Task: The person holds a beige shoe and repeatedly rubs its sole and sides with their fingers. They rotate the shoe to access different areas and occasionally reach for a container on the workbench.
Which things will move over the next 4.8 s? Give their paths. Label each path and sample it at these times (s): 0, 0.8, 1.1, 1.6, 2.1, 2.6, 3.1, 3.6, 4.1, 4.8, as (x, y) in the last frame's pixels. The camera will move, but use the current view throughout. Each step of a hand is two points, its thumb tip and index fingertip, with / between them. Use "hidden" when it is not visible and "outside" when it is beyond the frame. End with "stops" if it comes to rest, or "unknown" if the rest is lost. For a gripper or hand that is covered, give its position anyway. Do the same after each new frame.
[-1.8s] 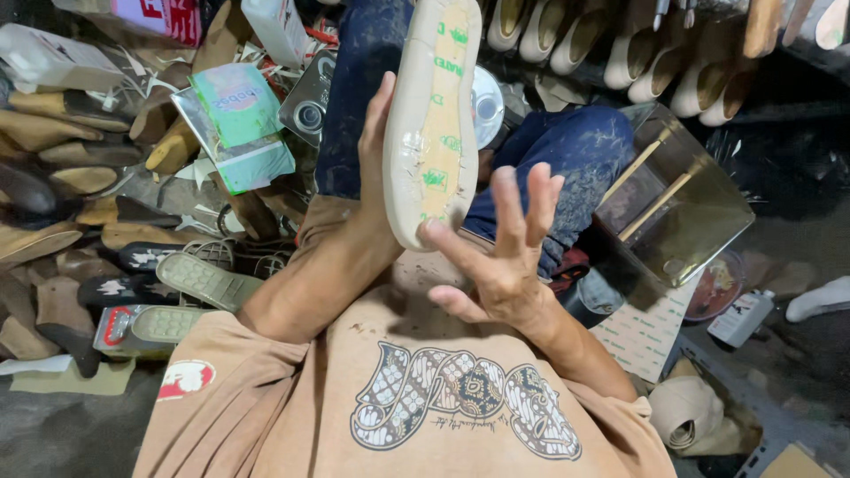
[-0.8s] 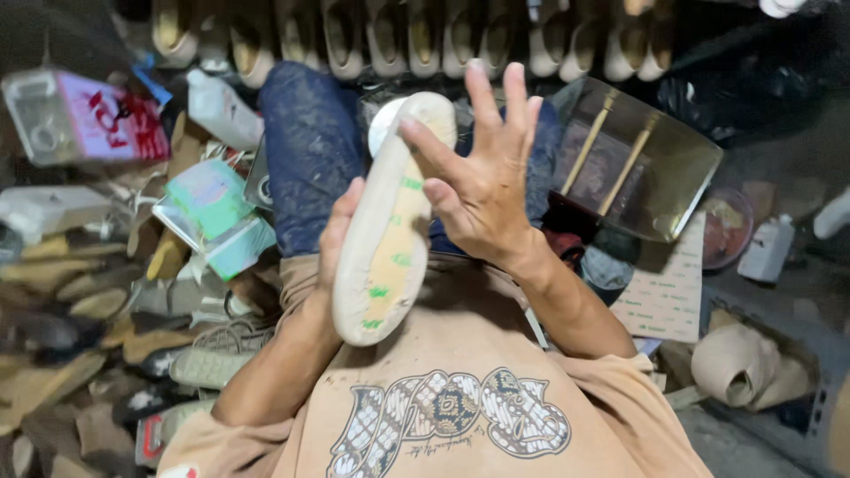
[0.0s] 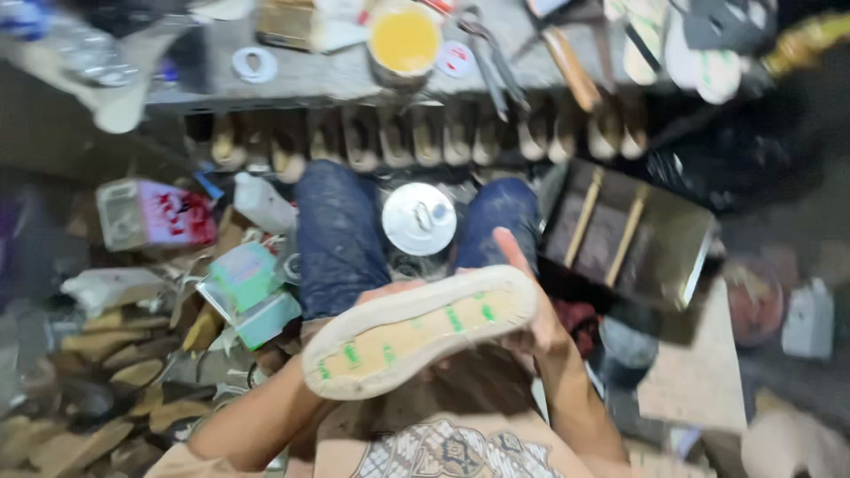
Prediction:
beige shoe with green-printed tan sole: (418, 332) (355, 320) (331, 277) (394, 280) outside outside outside hidden hidden hidden
left hand: (360, 304)/(392, 301) (276, 290)/(357, 268) (264, 276)/(321, 253) (364, 289)/(390, 279) outside outside outside (106, 25)/(131, 38) (149, 250)/(156, 240) (251, 244)/(232, 226)
right hand: (512, 247)/(459, 274) (401, 308)/(443, 229) (426, 331)/(425, 258) (402, 212)/(400, 185) (415, 263)/(413, 221) (430, 263)/(433, 221) (421, 258)/(427, 220) (428, 269)/(433, 227) (422, 261)/(422, 233) (477, 264)/(502, 235)

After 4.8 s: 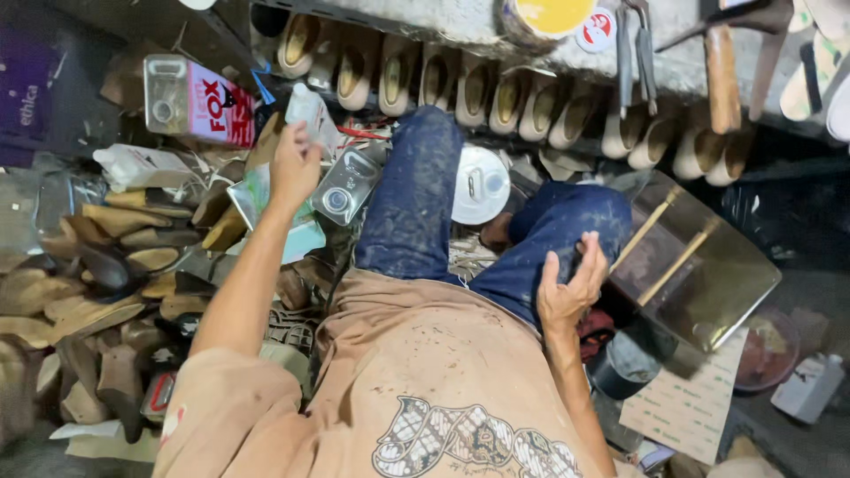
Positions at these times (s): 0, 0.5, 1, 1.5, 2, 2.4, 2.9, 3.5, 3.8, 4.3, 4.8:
beige shoe with white sole on wooden last: (297, 45) (305, 72) (314, 104) (327, 219) (359, 212) (396, 271) (429, 302) (440, 296) (437, 296) (431, 292) (425, 290)
left hand: (321, 150)/(307, 124) (329, 47)/(305, 29) (300, 116)/(309, 117) (276, 208)/(339, 181) (317, 194)/(363, 173) (386, 292)/(397, 206) (425, 350)/(440, 254) (426, 354)/(442, 260) (423, 352)/(439, 257) (422, 338)/(437, 248) (421, 331)/(436, 242)
right hand: (554, 260)/(595, 241) (550, 243)/(587, 223) (549, 217)/(585, 190) (517, 48)/outside (548, 67)/(571, 41) (547, 167)/(574, 108) (486, 320)/(494, 253) (514, 322)/(502, 275) (520, 293)/(508, 254) (507, 313)/(497, 264) (467, 341)/(496, 310)

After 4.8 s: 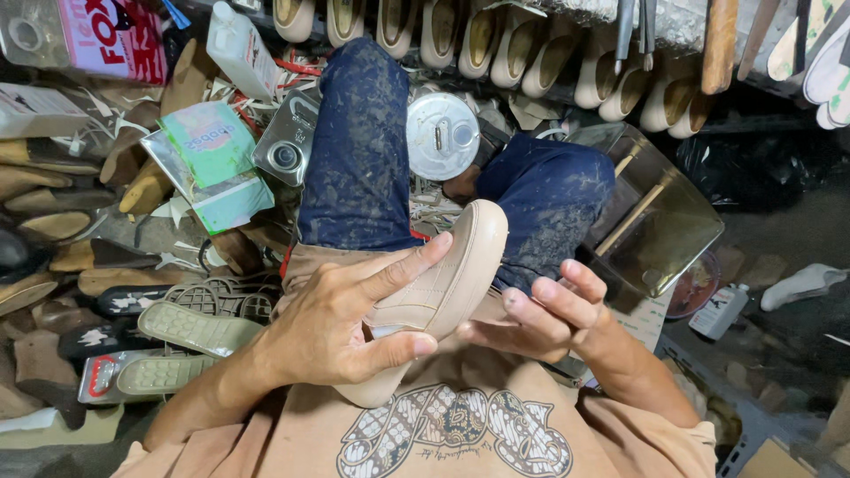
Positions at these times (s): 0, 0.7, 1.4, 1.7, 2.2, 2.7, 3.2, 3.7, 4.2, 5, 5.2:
beige shoe with white sole on wooden last: (428, 299) (416, 293) (409, 289) (407, 288) (408, 294) (390, 272) (357, 226) (346, 231) (386, 303) (393, 317) (393, 315)
left hand: (430, 352)/(442, 247) (420, 325)/(431, 234) (414, 311)/(425, 227) (411, 313)/(424, 229) (408, 325)/(427, 240) (392, 306)/(407, 219) (338, 206)/(353, 147) (319, 199)/(332, 139) (377, 277)/(397, 206) (391, 289)/(403, 219) (394, 289)/(406, 217)
right hand: (464, 336)/(504, 313) (470, 330)/(463, 295) (452, 333)/(444, 303) (466, 344)/(455, 308) (510, 319)/(486, 249) (500, 261)/(466, 207) (543, 7)/outside (554, 32)/outside (437, 342)/(432, 282) (451, 384)/(429, 336) (457, 372)/(434, 326)

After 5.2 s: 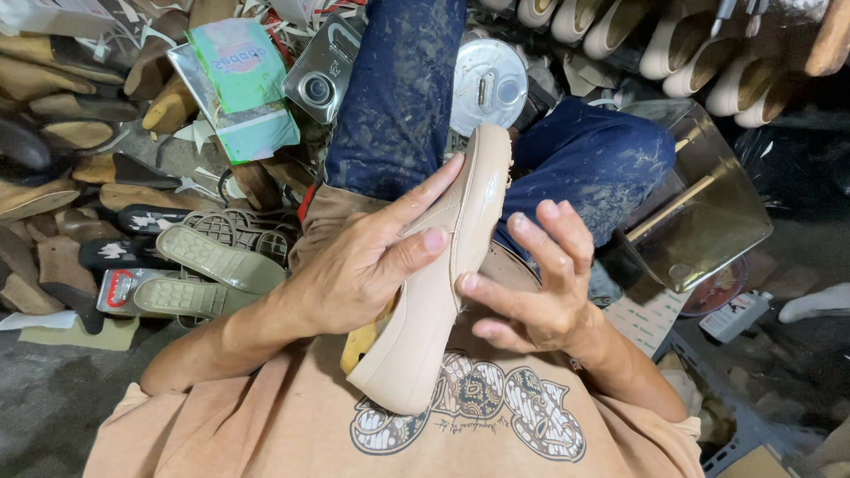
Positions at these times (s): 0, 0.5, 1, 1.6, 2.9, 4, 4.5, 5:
beige shoe with white sole on wooden last: (432, 272) (433, 273) (433, 271) (432, 271) (414, 138) (415, 98) (485, 208) (499, 234)
left hand: (439, 244)/(458, 167) (439, 244)/(461, 166) (441, 244)/(462, 165) (442, 244)/(464, 165) (372, 116)/(383, 39) (376, 101)/(392, 32) (466, 226)/(475, 132) (482, 259)/(493, 165)
right hand: (486, 340)/(468, 289) (491, 343)/(468, 288) (506, 310)/(477, 265) (503, 313)/(480, 261) (464, 236)/(517, 170) (659, 106)/(676, 41) (505, 325)/(503, 252) (526, 351)/(508, 294)

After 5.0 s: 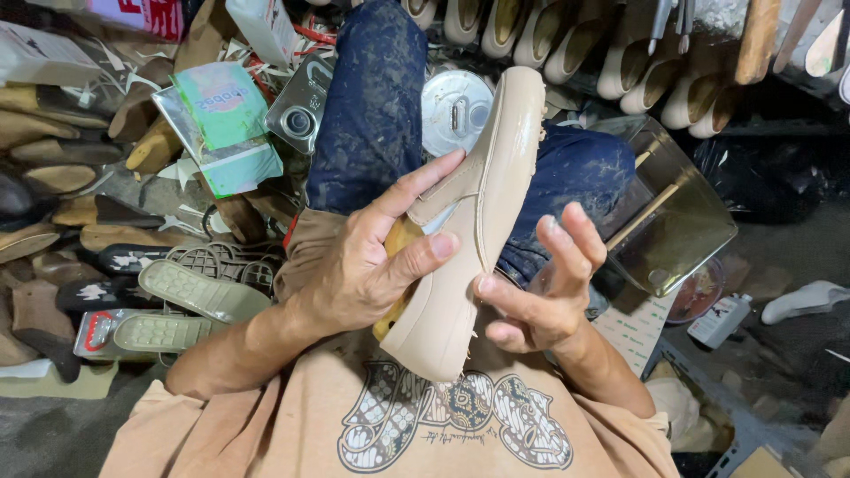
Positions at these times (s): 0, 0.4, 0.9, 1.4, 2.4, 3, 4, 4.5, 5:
beige shoe with white sole on wooden last: (465, 226) (460, 230) (448, 219) (444, 209) (437, 217) (439, 230) (440, 220) stops
left hand: (450, 247)/(456, 165) (447, 246)/(457, 167) (437, 233)/(444, 157) (435, 227)/(440, 149) (440, 191)/(441, 148) (437, 194)/(438, 168) (446, 195)/(441, 154) (442, 198)/(436, 150) (443, 208)/(438, 154)
right hand: (503, 341)/(482, 288) (494, 329)/(502, 323) (494, 351)/(468, 299) (485, 352)/(463, 300) (465, 349)/(458, 342) (477, 343)/(468, 289) (499, 359)/(469, 301) (498, 338)/(469, 282) (504, 335)/(473, 272)

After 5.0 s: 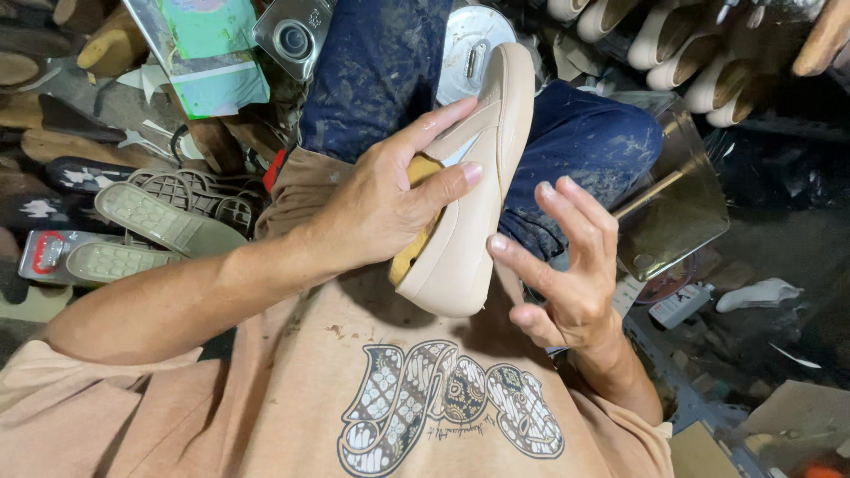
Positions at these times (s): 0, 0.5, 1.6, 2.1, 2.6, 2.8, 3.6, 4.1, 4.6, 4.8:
beige shoe with white sole on wooden last: (467, 183) (474, 186) (470, 196) (457, 21) (481, 137) (468, 84) (457, 80) (475, 149) (466, 171) (457, 184)
left hand: (477, 178)/(475, 109) (479, 190)/(481, 110) (474, 202)/(481, 120) (423, 156)/(402, 68) (437, 98)/(481, 122) (419, 57)/(461, 40) (378, 65)/(411, 34) (403, 152)/(437, 92) (399, 192)/(426, 119) (406, 203)/(422, 130)
right hand: (526, 329)/(494, 252) (525, 362)/(487, 290) (529, 302)/(495, 236) (580, 157)/(601, 106) outside outside (594, 179)/(668, 74) (518, 243)/(527, 209) (563, 265)/(559, 188) (543, 296)/(539, 231)

